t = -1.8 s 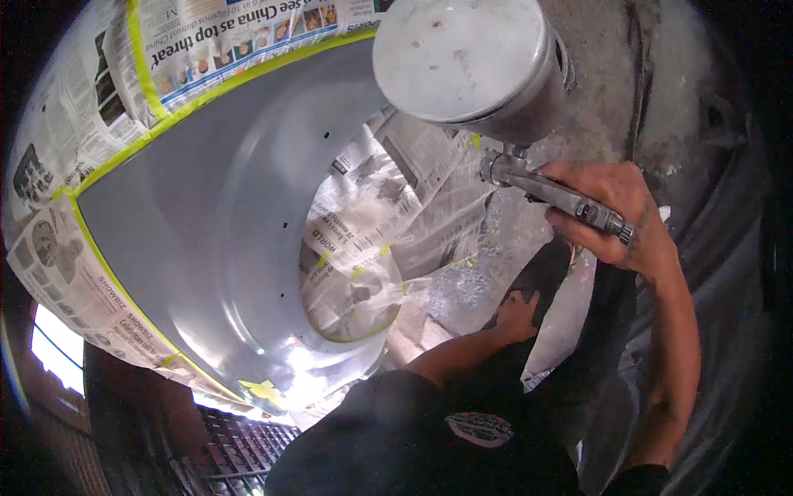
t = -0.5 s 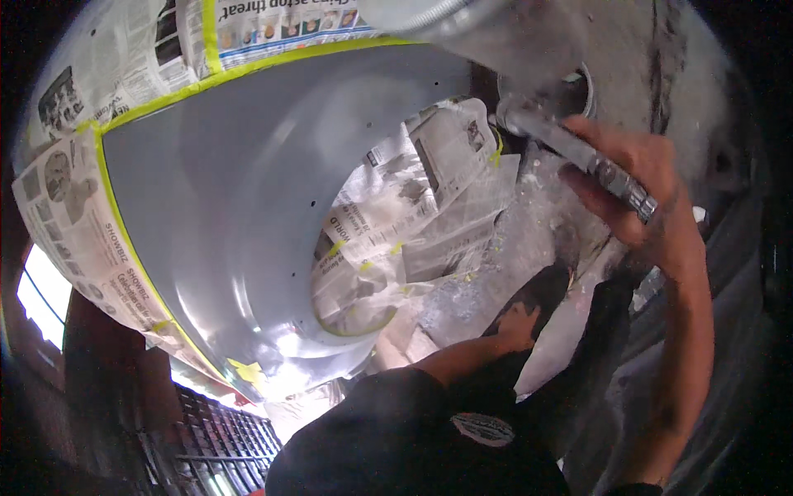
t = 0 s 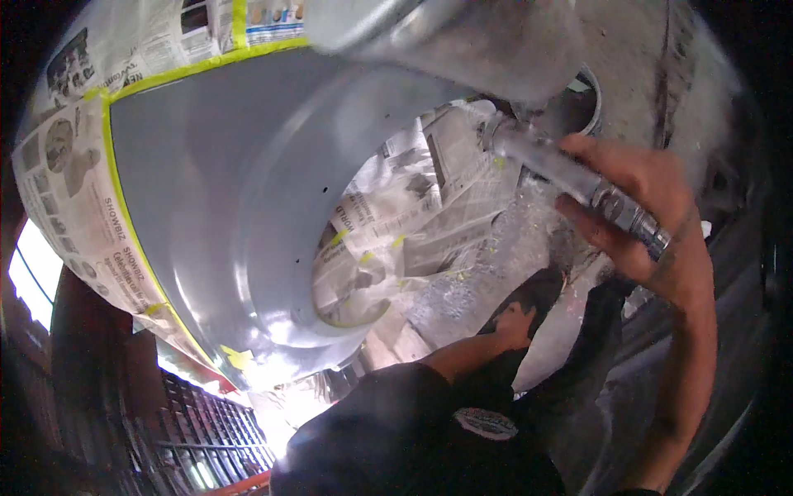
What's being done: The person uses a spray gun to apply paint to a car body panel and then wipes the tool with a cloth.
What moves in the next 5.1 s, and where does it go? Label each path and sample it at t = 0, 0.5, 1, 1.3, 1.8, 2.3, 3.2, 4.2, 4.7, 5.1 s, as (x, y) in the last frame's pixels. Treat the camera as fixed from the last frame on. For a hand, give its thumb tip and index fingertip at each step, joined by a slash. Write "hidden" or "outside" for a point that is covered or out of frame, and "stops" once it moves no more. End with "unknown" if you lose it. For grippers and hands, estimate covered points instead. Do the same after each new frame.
silver spray gun with paint cup: (527, 149) (495, 209) (487, 235) (503, 204) (528, 209) (500, 246) (492, 286) (546, 227) (519, 210) (502, 198)
right hand: (576, 213)/(570, 152) (541, 268)/(532, 213) (522, 286)/(518, 236) (532, 279)/(538, 232) (541, 280)/(548, 237) (528, 308)/(531, 268) (511, 338)/(513, 294) (550, 298)/(565, 254) (548, 280)/(555, 228) (550, 281)/(554, 206)

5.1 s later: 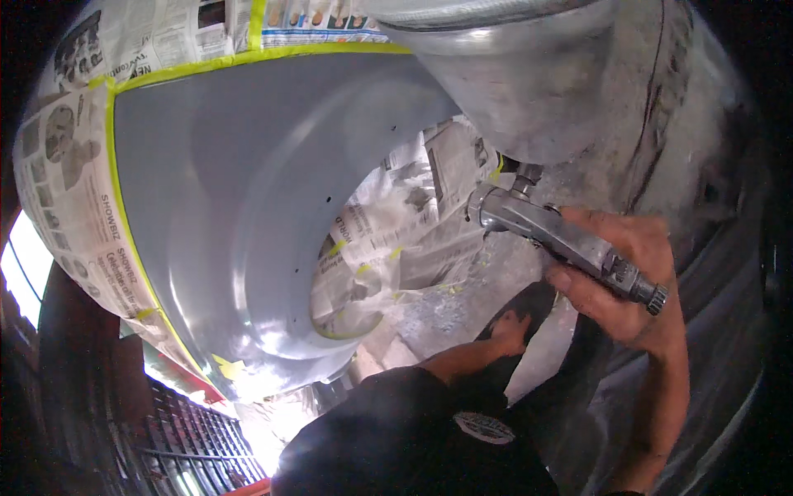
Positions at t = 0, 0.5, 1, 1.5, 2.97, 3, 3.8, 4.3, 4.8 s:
silver spray gun with paint cup: (514, 211) (559, 165) (594, 156) (595, 155) (537, 237) (526, 248) (521, 253) (540, 247) (566, 215)
right hand: (558, 287)/(561, 218) (588, 235)/(596, 189) (614, 216)/(617, 178) (608, 210)/(615, 179) (561, 277)/(566, 246) (553, 284)/(557, 253) (543, 297)/(543, 262) (557, 283)/(560, 254) (589, 254)/(592, 218)

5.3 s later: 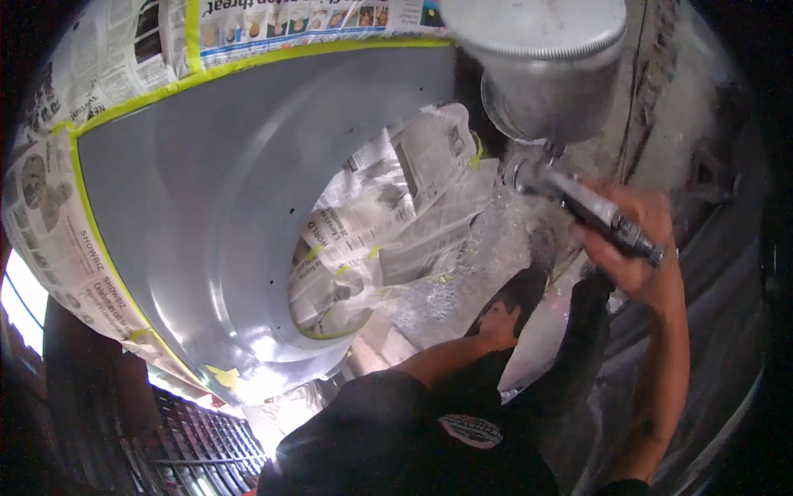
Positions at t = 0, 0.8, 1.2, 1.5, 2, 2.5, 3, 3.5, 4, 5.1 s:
silver spray gun with paint cup: (545, 180) (521, 150) (453, 218) (506, 180) (496, 231) (497, 252) (510, 225) (520, 219) (520, 218) (361, 386)
left hand: (513, 344)/(516, 307) (513, 343)/(516, 307) (512, 340)/(517, 306) (512, 342)/(516, 307) (510, 341)/(514, 306) (510, 341)/(512, 308) (505, 344)/(510, 308) (503, 345)/(509, 309) (504, 346)/(509, 309) (528, 397)/(542, 385)
right hand: (578, 231)/(580, 186) (560, 219)/(564, 164) (516, 270)/(501, 213) (539, 255)/(536, 207) (527, 295)/(527, 250) (532, 295)/(530, 261) (526, 266)/(531, 234) (535, 258)/(539, 230) (534, 255)/(539, 225) (369, 413)/(376, 406)

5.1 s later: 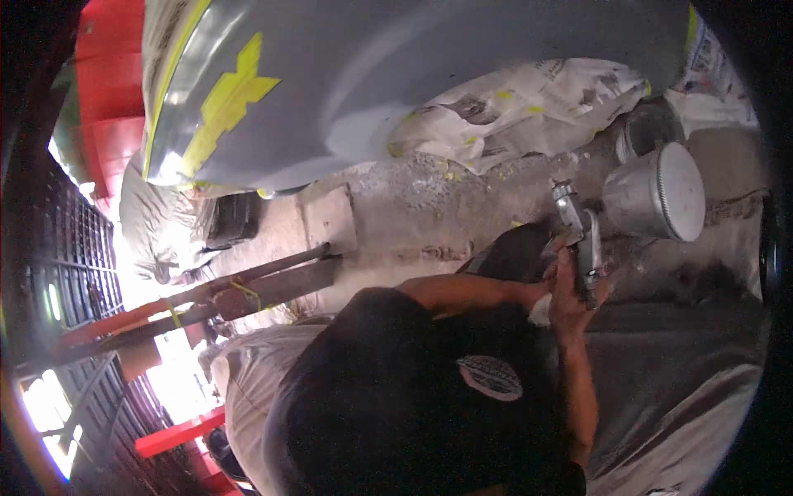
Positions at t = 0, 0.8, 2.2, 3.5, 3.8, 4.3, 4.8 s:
silver spray gun with paint cup: (577, 217) (440, 267) (399, 259) (375, 254) (348, 245) (416, 239) (443, 247)
left hand: (551, 321)/(565, 316) (419, 328)/(443, 321) (364, 331)/(384, 323) (367, 337)/(383, 329) stops
right hand: (565, 252)/(561, 248) (412, 278)/(423, 278) (402, 287)/(417, 272) (371, 285)/(391, 266) (354, 276)/(368, 257) (398, 274)/(423, 260) (424, 275)/(445, 264)

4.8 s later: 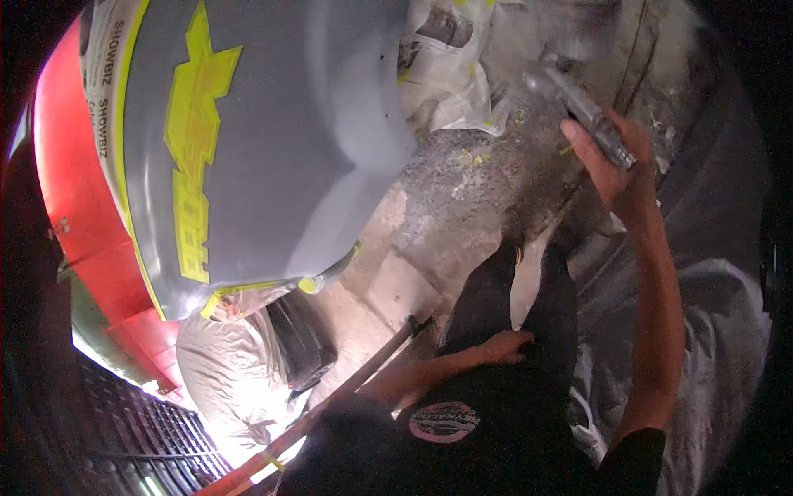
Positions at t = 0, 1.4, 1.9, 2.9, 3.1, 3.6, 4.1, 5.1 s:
silver spray gun with paint cup: (555, 84) (404, 276) (414, 285) (354, 327) (328, 349) (343, 346) (331, 346) (346, 342)
left hand: (520, 359)/(530, 342) (456, 327)/(463, 320) (447, 345)/(457, 342) (452, 375)/(462, 341) (431, 383)/(445, 357) (420, 385)/(430, 367) (413, 371)/(420, 357) (429, 385)/(436, 374)
right hand: (567, 139)/(573, 111) (409, 304)/(417, 290) (409, 318)/(427, 306) (358, 346)/(366, 337) (335, 370)/(338, 354) (345, 362)/(353, 359) (338, 360)/(338, 352) (349, 357)/(355, 351)

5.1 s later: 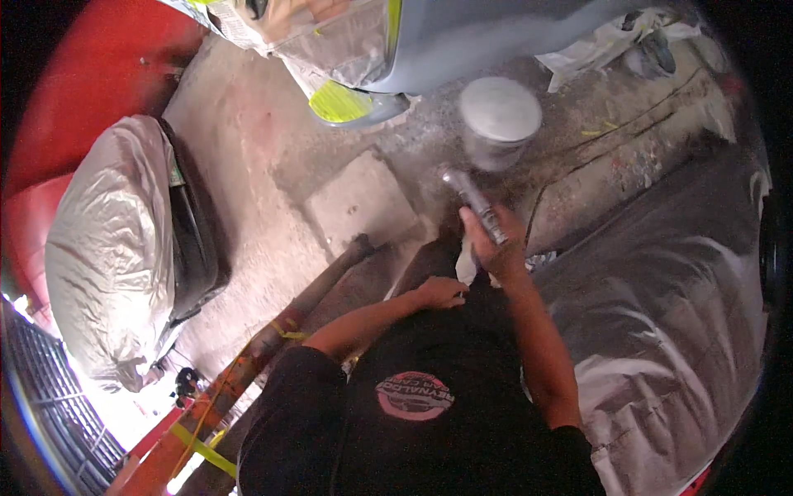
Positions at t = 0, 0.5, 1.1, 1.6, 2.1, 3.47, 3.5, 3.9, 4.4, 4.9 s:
silver spray gun with paint cup: (468, 186) (497, 177) (453, 180) (420, 176) (364, 166) (440, 198) (433, 202) (481, 182) (477, 178) (571, 139)
left hand: (462, 303)/(465, 291) (502, 253)/(504, 250) (460, 259)/(467, 254) (428, 277)/(431, 269) (414, 294)/(415, 286) (428, 337)/(430, 323) (431, 338)/(433, 323) (451, 340)/(455, 339) (452, 284)/(452, 281) (435, 204)/(435, 198)
right hand: (468, 213)/(474, 206) (496, 207)/(501, 199) (442, 210)/(451, 199) (411, 204)/(417, 205) (360, 195)/(372, 187) (433, 221)/(439, 222) (429, 224)/(435, 225) (477, 197)/(481, 201) (479, 192)/(484, 191) (558, 149)/(555, 154)

